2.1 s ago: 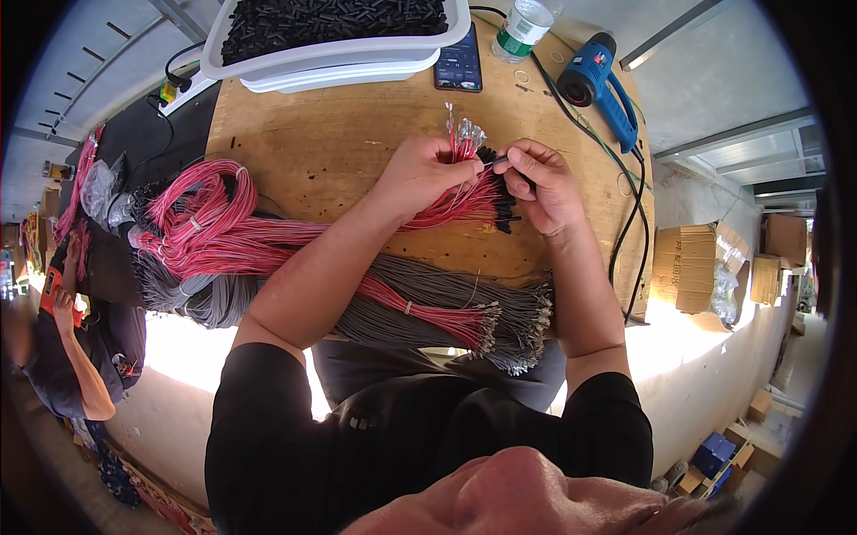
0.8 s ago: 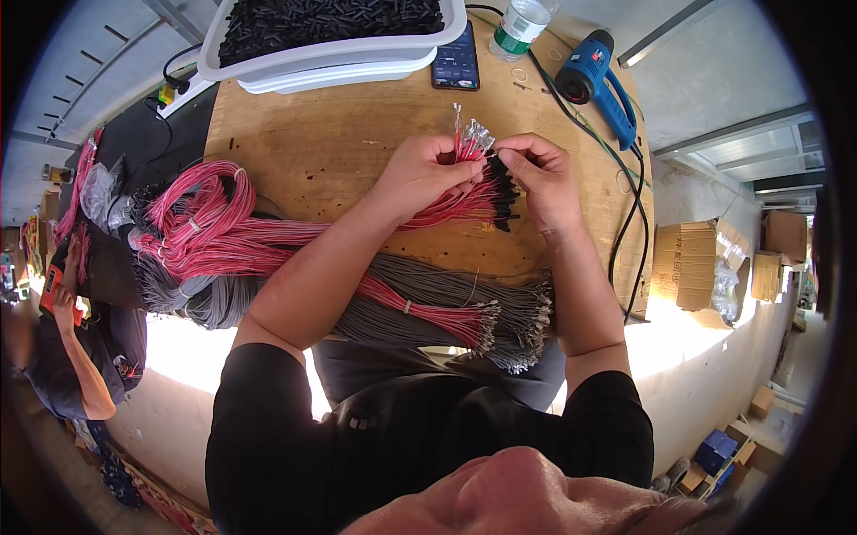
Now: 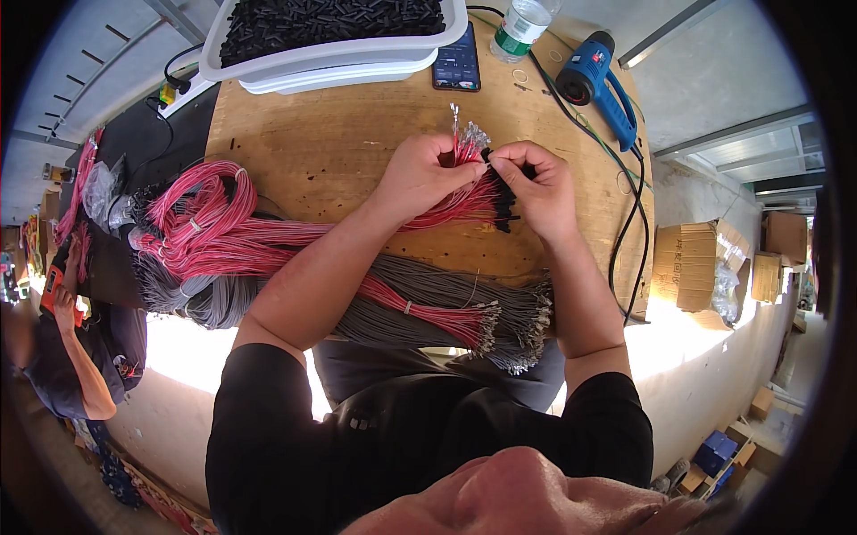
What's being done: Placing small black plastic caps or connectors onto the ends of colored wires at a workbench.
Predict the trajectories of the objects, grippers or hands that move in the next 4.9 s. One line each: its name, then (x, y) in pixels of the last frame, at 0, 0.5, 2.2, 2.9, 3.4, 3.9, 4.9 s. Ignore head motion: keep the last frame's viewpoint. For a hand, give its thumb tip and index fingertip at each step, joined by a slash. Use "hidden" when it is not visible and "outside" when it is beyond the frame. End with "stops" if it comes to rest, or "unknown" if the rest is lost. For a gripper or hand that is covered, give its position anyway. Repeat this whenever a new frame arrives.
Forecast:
right hand: (497, 162)/(492, 158) (507, 155)/(502, 150) (511, 155)/(511, 144) (505, 161)/(504, 149) (502, 161)/(500, 152) (517, 149)/(509, 146) (511, 152)/(502, 151)

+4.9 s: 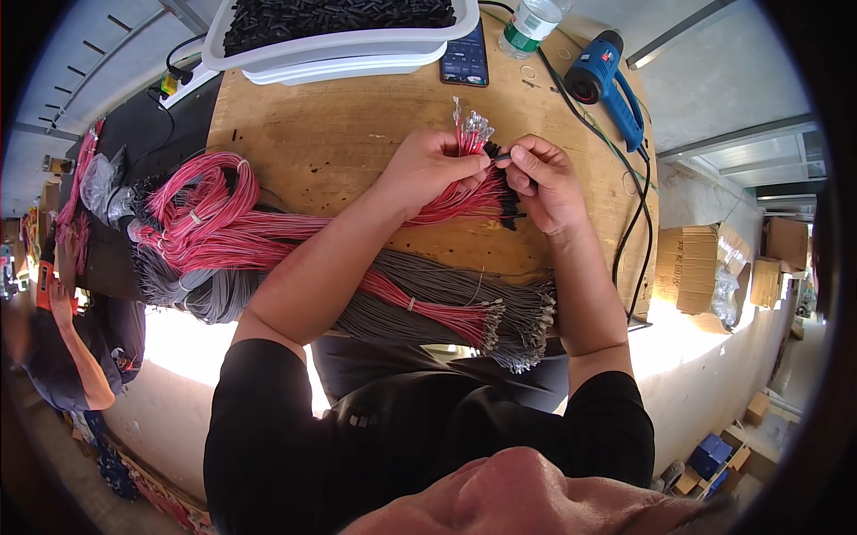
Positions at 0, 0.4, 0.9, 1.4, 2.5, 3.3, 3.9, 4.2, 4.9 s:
right hand: (519, 149)/(510, 148) (534, 139)/(528, 133) (517, 149)/(515, 148) (507, 157)/(509, 160) (550, 132)/(544, 123) (543, 135)/(526, 121) (517, 154)/(515, 141) (512, 156)/(512, 145) (516, 161)/(514, 156)

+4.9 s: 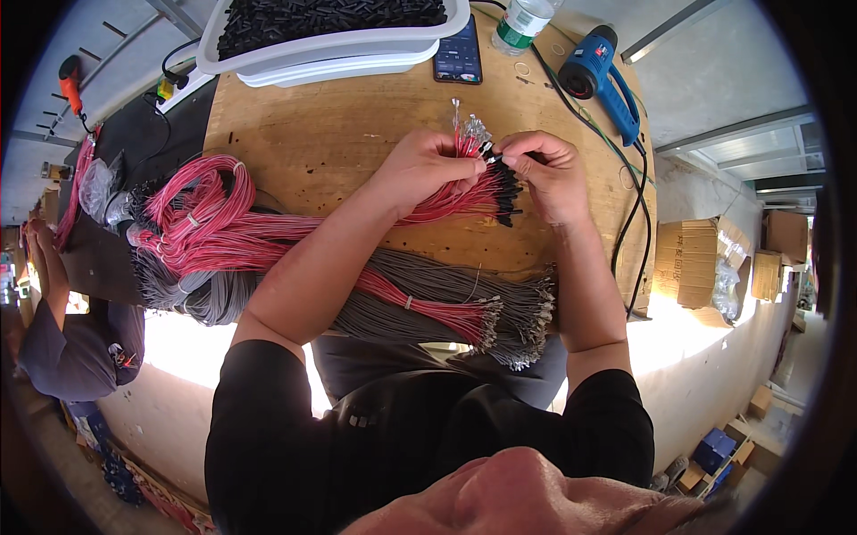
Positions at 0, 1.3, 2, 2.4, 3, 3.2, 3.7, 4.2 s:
right hand: (510, 157)/(508, 152) (522, 139)/(508, 142) (512, 147)/(500, 146) (533, 132)/(525, 134) (501, 155)/(501, 154) (500, 157)/(501, 157) (541, 131)/(536, 121) (519, 142)/(514, 134)

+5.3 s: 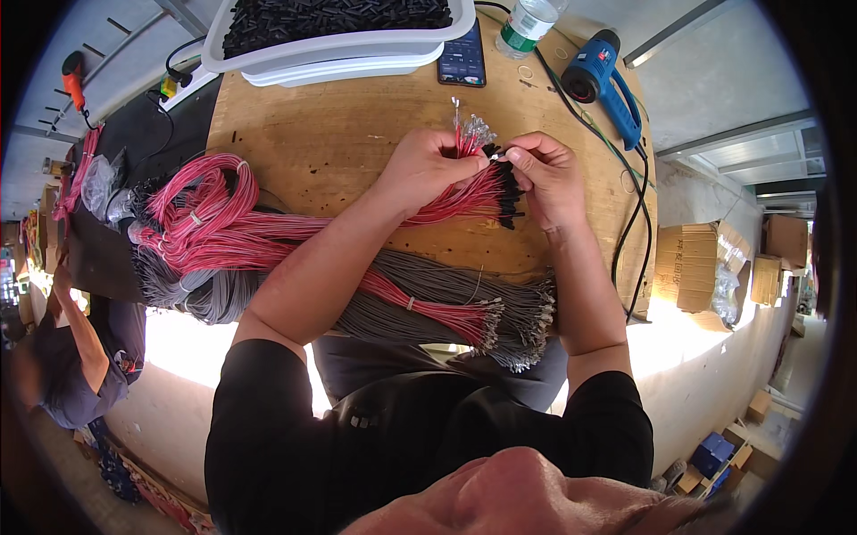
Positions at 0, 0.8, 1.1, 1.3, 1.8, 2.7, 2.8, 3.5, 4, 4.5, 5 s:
small black plastic cap: hidden hidden hidden hidden hidden hidden hidden hidden hidden (520, 139) (503, 152)
right hand: (511, 151)/(507, 144) (526, 139)/(513, 141) (522, 143)/(509, 145) (520, 144)/(507, 146) (530, 137)/(523, 137) (509, 153)/(505, 149) (513, 153)/(509, 149) (545, 141)/(542, 122) (546, 133)/(533, 121) (531, 139)/(521, 131) (513, 153)/(512, 142)

